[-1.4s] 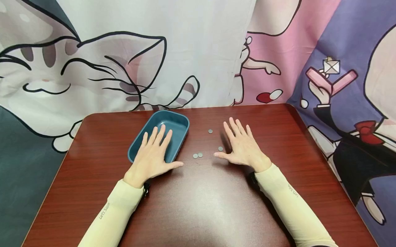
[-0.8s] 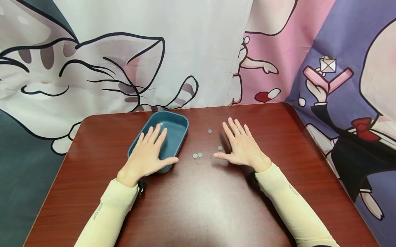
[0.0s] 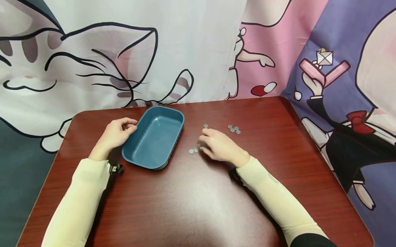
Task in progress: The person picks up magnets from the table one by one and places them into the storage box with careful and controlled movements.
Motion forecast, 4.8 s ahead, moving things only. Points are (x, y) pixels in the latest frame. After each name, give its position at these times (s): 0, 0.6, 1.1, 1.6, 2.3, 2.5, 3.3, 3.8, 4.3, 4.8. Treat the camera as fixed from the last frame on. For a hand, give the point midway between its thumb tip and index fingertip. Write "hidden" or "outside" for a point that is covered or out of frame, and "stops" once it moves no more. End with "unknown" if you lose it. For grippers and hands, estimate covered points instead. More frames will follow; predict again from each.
blue plastic storage box: (154, 137) (161, 145) (172, 150) (179, 152) stops
left hand: (135, 125) (140, 142) (147, 150) (157, 150) (156, 154) (155, 154) (155, 155) (157, 155) (159, 153) (159, 152)
right hand: (200, 146) (195, 150) (208, 152) (221, 157) (220, 155) (215, 148) (184, 150) (180, 154) (181, 155) (184, 157)

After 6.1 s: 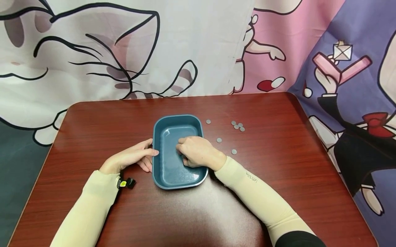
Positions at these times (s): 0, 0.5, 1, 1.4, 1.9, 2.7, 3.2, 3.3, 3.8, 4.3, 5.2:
right hand: (184, 157) (184, 157) (184, 157) (183, 157) (181, 157) (190, 156) (197, 152) (199, 151) (207, 143) (213, 142) (218, 142)

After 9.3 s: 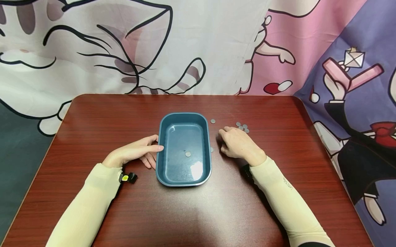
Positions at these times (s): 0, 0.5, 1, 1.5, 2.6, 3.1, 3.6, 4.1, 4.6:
right hand: (224, 143) (223, 143) (221, 144) (221, 144) (214, 145) (211, 146) (205, 152) (196, 157) (188, 163)

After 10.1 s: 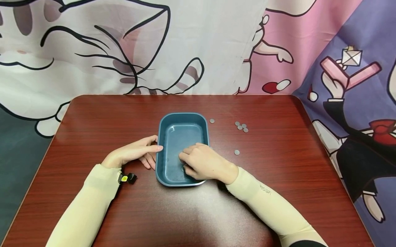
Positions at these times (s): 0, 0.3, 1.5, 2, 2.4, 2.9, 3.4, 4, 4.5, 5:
right hand: (185, 165) (187, 164) (207, 157) (217, 151) (225, 148) (232, 148) (239, 151) (238, 153) stops

